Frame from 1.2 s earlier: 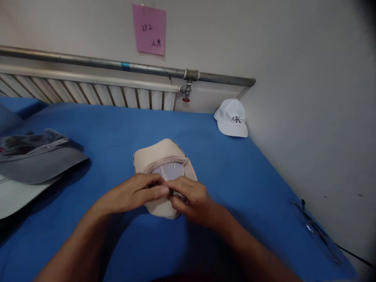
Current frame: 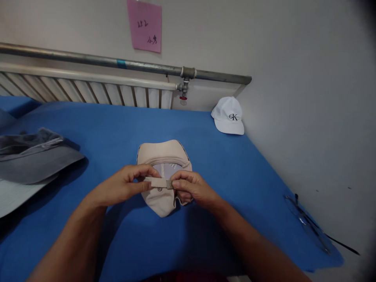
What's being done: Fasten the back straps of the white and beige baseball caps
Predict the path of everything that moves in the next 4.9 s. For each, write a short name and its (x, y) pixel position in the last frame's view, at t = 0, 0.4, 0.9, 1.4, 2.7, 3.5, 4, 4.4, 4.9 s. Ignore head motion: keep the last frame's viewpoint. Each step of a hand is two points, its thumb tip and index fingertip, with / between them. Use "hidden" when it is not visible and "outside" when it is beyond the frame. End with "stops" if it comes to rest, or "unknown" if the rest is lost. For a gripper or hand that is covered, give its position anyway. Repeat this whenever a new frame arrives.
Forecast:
beige baseball cap: (164, 172) (163, 171) (164, 171) (165, 170) (164, 169) (160, 170) (159, 173) (160, 171) (157, 166)
left hand: (155, 184)/(161, 180) (156, 182)/(160, 175) (163, 180)/(156, 179) (164, 180)/(156, 179) (160, 188)/(161, 188) (150, 201)/(154, 207) (154, 204)/(163, 207) unknown
right hand: (171, 182)/(172, 184) (166, 189)/(162, 175) (168, 186)/(163, 175) (167, 185)/(164, 174) (166, 188)/(163, 188) (163, 206)/(163, 207) (164, 213)/(167, 211) (167, 209)/(172, 205) (168, 196)/(171, 196)

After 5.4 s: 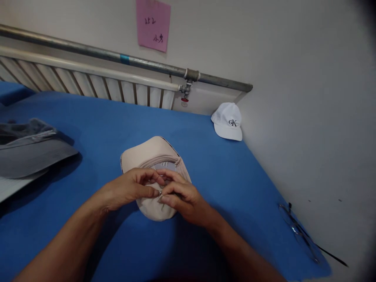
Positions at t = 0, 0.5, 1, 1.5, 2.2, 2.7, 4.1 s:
beige baseball cap: (157, 168) (155, 169) (156, 168) (155, 168) (155, 169) (159, 170) (159, 176)
left hand: (160, 194)/(164, 186) (161, 193)/(165, 186) (163, 192)/(165, 185) (163, 189)/(164, 184) (156, 191)/(159, 183) (157, 190)/(163, 184) (156, 210)/(153, 207)
right hand: (162, 199)/(161, 203) (167, 194)/(169, 198) (169, 195)/(166, 200) (163, 192)/(164, 196) (160, 188)/(161, 191) (176, 192)/(175, 185) (186, 188)/(183, 189)

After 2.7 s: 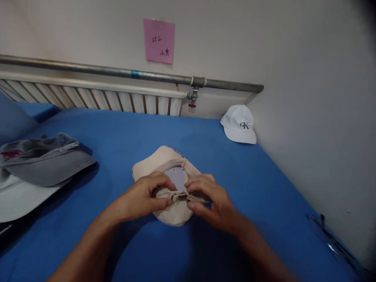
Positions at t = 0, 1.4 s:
left hand: (170, 199)/(175, 192) (170, 220)/(166, 217)
right hand: (189, 201)/(188, 193) (199, 197)/(196, 199)

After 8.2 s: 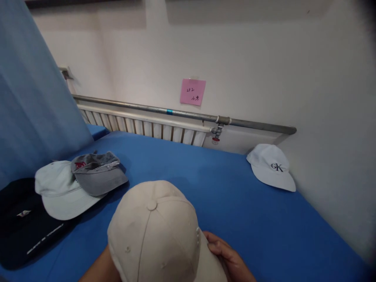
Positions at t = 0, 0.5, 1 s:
beige baseball cap: (161, 237) (191, 218) (201, 205)
right hand: (209, 245)/(201, 239) (225, 225)/(219, 219) unknown

